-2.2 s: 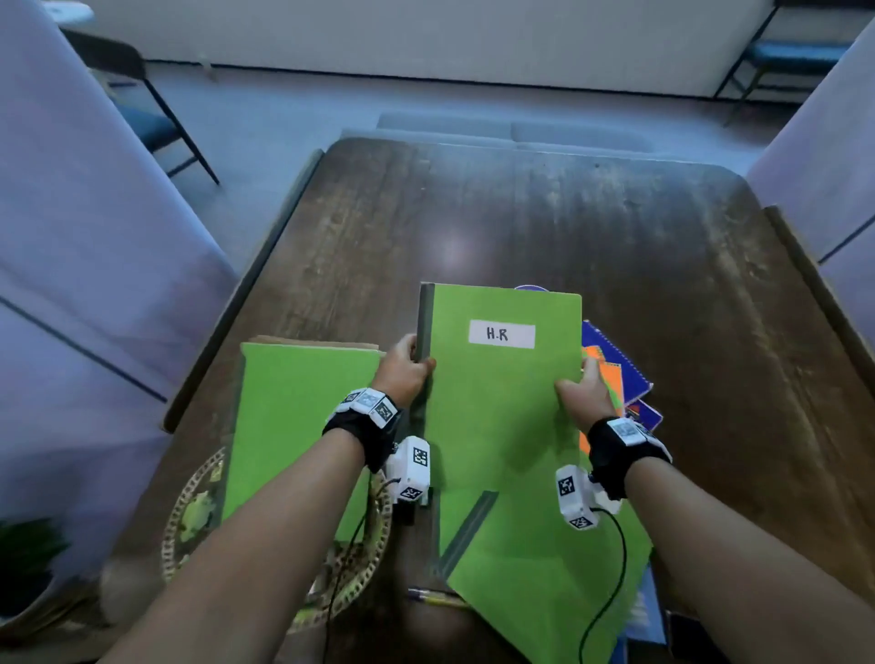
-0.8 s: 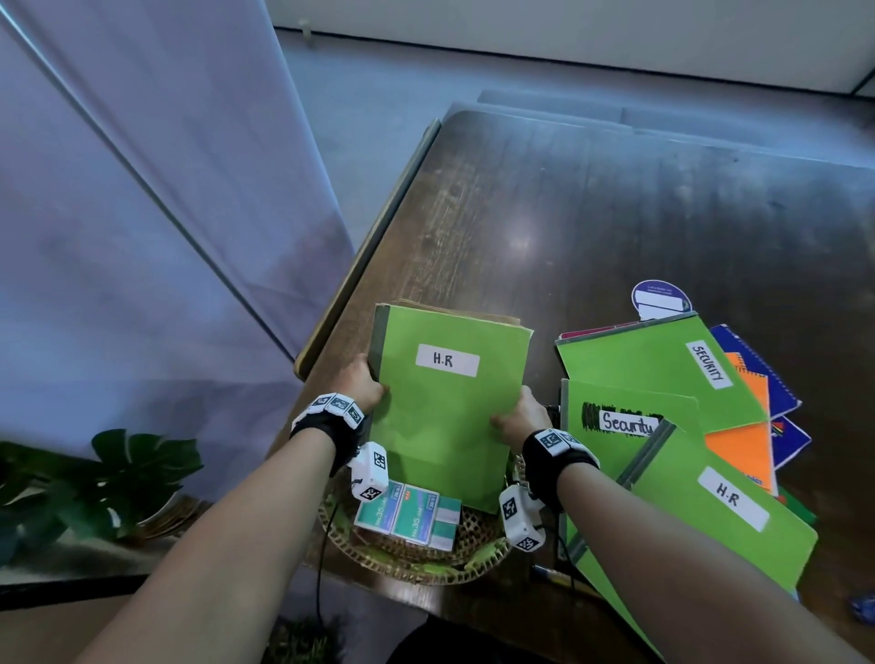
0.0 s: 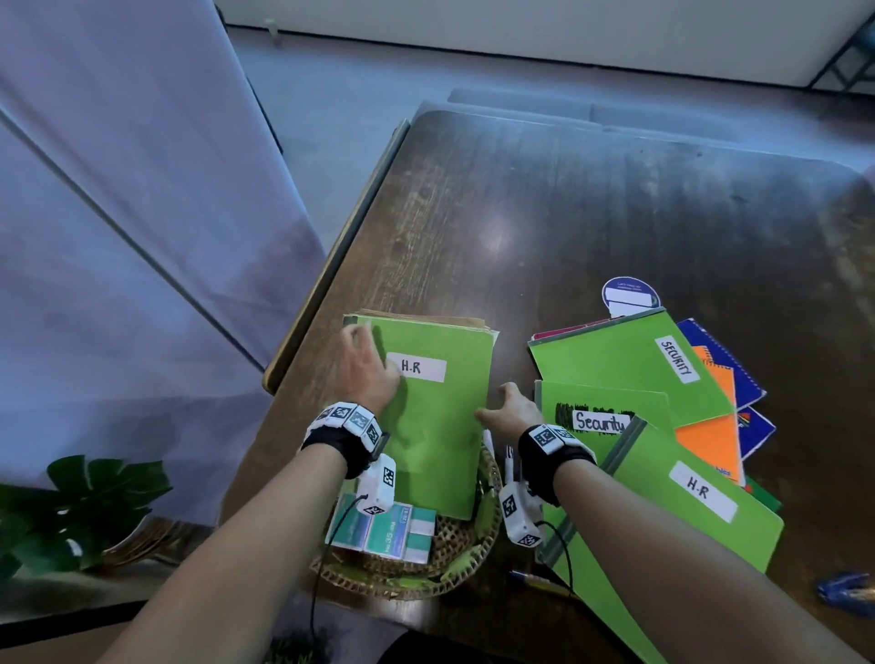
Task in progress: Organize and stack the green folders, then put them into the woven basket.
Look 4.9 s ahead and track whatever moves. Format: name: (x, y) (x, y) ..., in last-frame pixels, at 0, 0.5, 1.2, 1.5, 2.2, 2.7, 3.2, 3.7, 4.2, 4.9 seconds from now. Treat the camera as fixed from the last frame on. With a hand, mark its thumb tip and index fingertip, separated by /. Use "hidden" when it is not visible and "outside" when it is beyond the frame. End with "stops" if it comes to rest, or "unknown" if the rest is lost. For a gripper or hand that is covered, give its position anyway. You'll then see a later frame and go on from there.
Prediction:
green folder labelled H.R: (421, 418) (403, 412) (403, 412) (403, 412) (403, 412) (403, 412) hidden hidden hidden hidden
green folder labelled H.R: (659, 537) (659, 537) (681, 539) (686, 485) (648, 426) (458, 381) (412, 418) (413, 416) stops
green folder with scribbled Security label: (599, 435) (599, 435) (599, 435) (599, 435) (599, 435) (599, 435) (599, 435) (599, 435) (599, 435) (612, 479)
left hand: (386, 364)/(367, 324) (609, 385)/(597, 372) (626, 442)/(623, 439) (607, 414)/(592, 406) (562, 367)/(550, 342) (386, 359)/(384, 337) (352, 408)/(332, 387) (351, 407)/(329, 390) (371, 391)/(352, 341) (571, 424)/(543, 423)
right hand: (481, 412)/(501, 390) (673, 430)/(685, 422) (725, 489)/(744, 472) (727, 465)/(743, 469) (697, 388)/(701, 359) (513, 383)/(525, 360) (472, 427)/(481, 412) (482, 423)/(486, 398) (493, 423)/(501, 392) (659, 452)/(674, 439)

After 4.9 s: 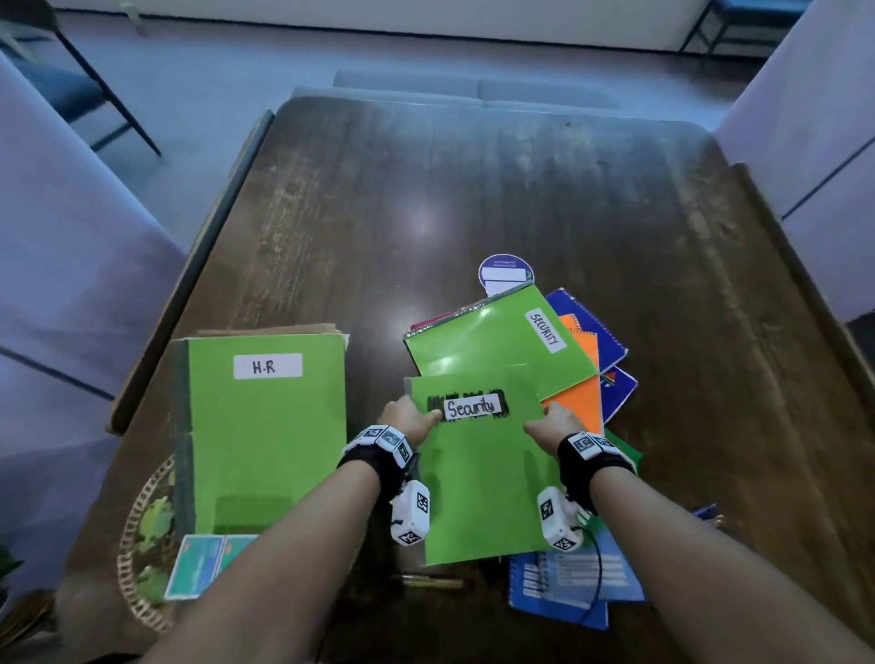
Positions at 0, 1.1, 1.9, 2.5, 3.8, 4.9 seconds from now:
green folder with scribbled Security label: (481, 463) (497, 405) (249, 429) (251, 444) (256, 422) (256, 422)
left hand: (440, 414)/(417, 417) (434, 378)/(426, 361) (191, 396)/(184, 383) (203, 441)/(174, 426) (393, 341)/(390, 339) (457, 330)/(449, 324)
right hand: (527, 428)/(544, 411) (559, 391)/(568, 365) (338, 400)/(353, 372) (328, 433)/(341, 405) (473, 377)/(486, 367) (566, 360)/(598, 342)

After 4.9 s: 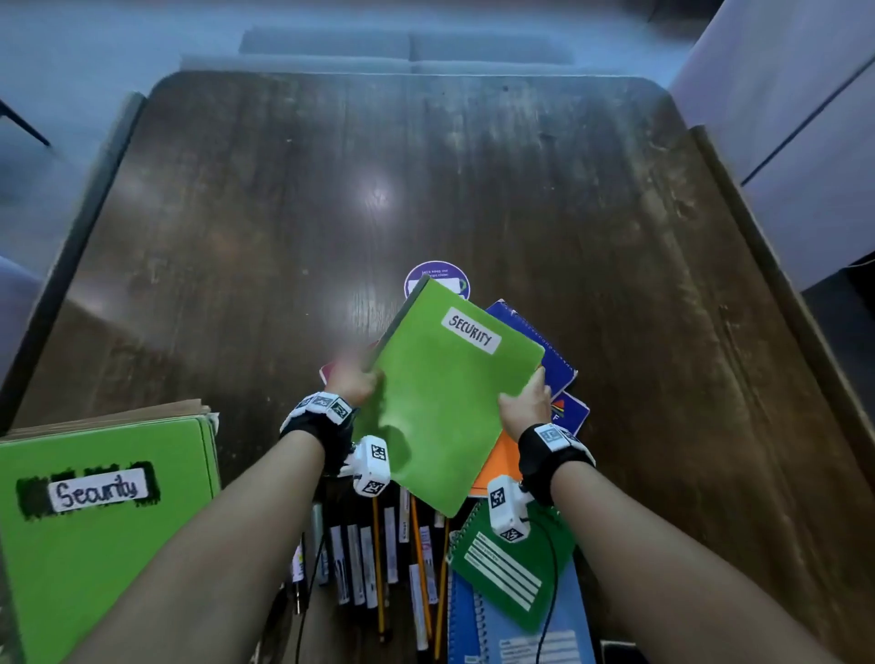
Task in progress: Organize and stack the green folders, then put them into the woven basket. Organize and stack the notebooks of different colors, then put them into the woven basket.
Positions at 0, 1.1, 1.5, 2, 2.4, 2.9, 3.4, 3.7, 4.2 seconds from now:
glossy green folder labelled SECURITY: (448, 393) (147, 488) (97, 565) (118, 561) (119, 562) (110, 565) stops
orange STENO notebook: (500, 463) (500, 463) (500, 463) (500, 463) (500, 463) (500, 463) (500, 463) (500, 463) (501, 427)
left hand: (379, 372)/(369, 365) (47, 500)/(37, 479) (9, 571)/outside (51, 560)/(24, 550) (49, 574)/(9, 554) (54, 574)/outside (148, 502)/(147, 474) (302, 468)/(305, 467) (463, 422)/(443, 405)
right hand: (507, 400)/(544, 372) (249, 462)/(261, 414) (190, 534)/(196, 508) (196, 539)/(232, 496) (206, 535)/(233, 496) (190, 532)/(225, 498) (276, 516)/(290, 504) (396, 480)/(397, 484) (533, 434)/(549, 420)

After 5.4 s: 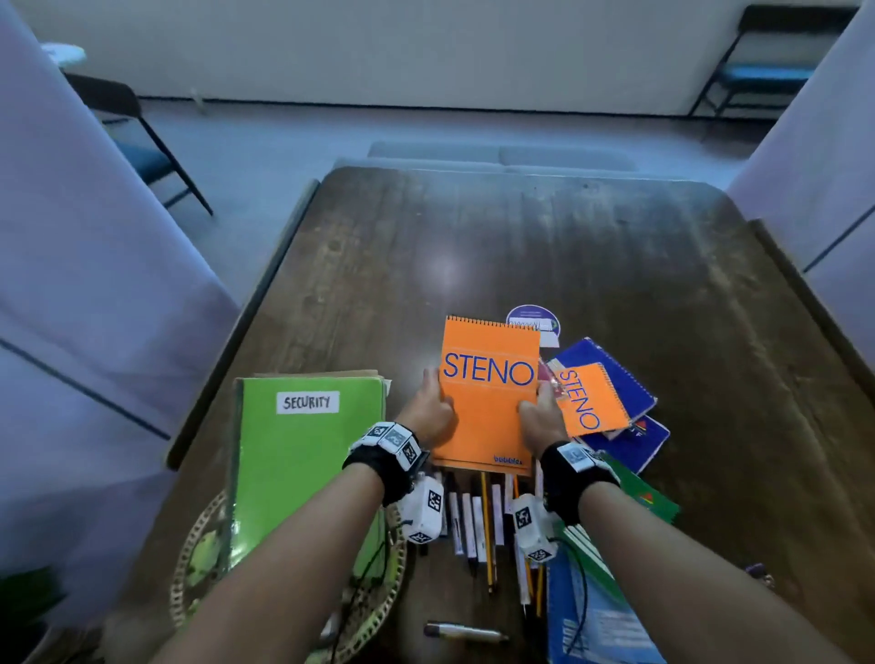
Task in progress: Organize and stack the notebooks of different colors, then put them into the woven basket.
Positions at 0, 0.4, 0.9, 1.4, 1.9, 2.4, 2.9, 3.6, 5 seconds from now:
orange STENO notebook: (487, 394) (353, 422) (295, 495) stops
orange STENO notebook: (585, 400) (585, 400) (585, 400) (585, 400) (585, 400) (585, 400) (585, 400) (585, 409) (510, 372)
left hand: (444, 401)/(449, 381) (306, 442)/(317, 414) (252, 512)/(256, 495) (253, 498)/(249, 496) (233, 512)/(239, 515) (347, 453)/(337, 466) (501, 396)/(492, 398) (585, 384)/(575, 361) (474, 361)/(478, 355)
right hand: (526, 407)/(527, 385) (388, 436)/(386, 424) (328, 500)/(326, 496) (339, 494)/(344, 497) (337, 490)/(342, 489) (406, 454)/(411, 469) (557, 415)/(567, 412) (629, 410)/(631, 389) (547, 363)/(541, 361)

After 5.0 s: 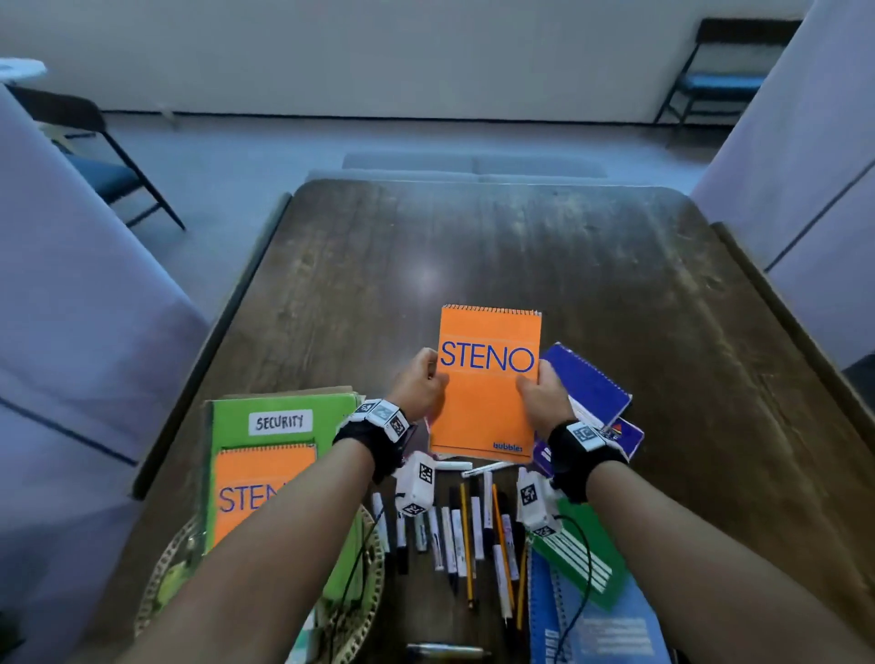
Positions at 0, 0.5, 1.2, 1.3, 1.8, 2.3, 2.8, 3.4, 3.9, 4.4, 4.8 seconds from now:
orange STENO notebook: (485, 382) (325, 451) (270, 516) (272, 516) (272, 517) (260, 506) stops
maroon STENO notebook: (483, 402) (483, 402) (483, 402) (483, 402) (483, 402) (483, 402) (484, 409) (475, 408) (471, 402) (471, 385) (461, 357)
left hand: (449, 373)/(452, 366) (278, 450)/(281, 444) (209, 513)/(217, 513) (208, 511)/(214, 508) (239, 515)/(231, 520) (380, 427)/(366, 436) (470, 400)/(463, 390) (461, 390)/(444, 377) (450, 385)/(441, 377) (448, 372)/(453, 368) (431, 352)/(432, 341)
right hand: (521, 372)/(515, 370) (361, 445)/(362, 445) (302, 510)/(310, 514) (305, 510)/(310, 514) (313, 495)/(328, 510) (429, 432)/(435, 445) (529, 416)/(535, 419) (513, 404)/(516, 396) (502, 403)/(510, 388) (499, 399)/(518, 383) (489, 367)/(489, 354)

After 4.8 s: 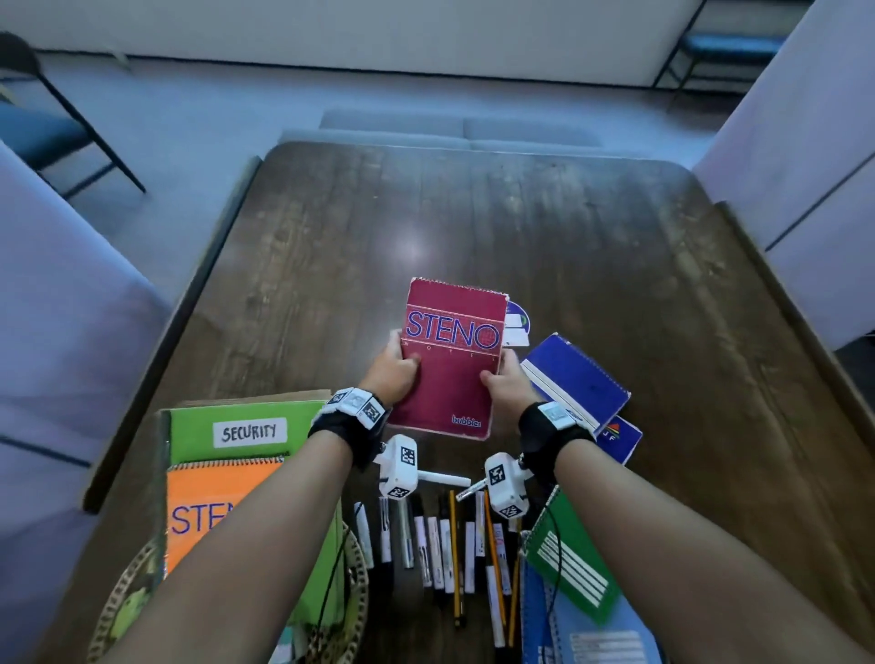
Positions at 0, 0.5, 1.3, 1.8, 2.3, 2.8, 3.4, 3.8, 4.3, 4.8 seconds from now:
glossy green folder labelled SECURITY: (253, 500) (253, 500) (253, 500) (269, 506) (257, 491) (256, 489) (260, 476) stops
orange STENO notebook: (221, 520) (221, 520) (221, 520) (288, 533) (281, 523) (285, 541) (295, 527) stops
maroon STENO notebook: (448, 359) (333, 402) (228, 536) (232, 538) (218, 531) (231, 542) stops
green spiral notebook: (577, 550) (577, 550) (577, 550) (577, 550) (577, 550) (577, 550) (577, 550) (577, 550) (591, 535) (589, 530)
left hand: (415, 354)/(417, 341) (284, 403)/(288, 384) (167, 543)/(171, 524) (207, 523)/(182, 498) (197, 513)/(165, 491) (209, 525)/(165, 481) (239, 474)/(234, 452) (423, 447)/(421, 440) (577, 487)/(556, 478) (563, 502)/(559, 496)
right hand: (480, 371)/(481, 355) (372, 419)/(369, 405) (261, 549)/(256, 533) (296, 509)/(344, 471) (272, 504)/(331, 472) (279, 498)/(333, 457) (338, 482)/(368, 447) (475, 448)/(471, 458) (625, 519)/(654, 515) (627, 524)/(646, 516)

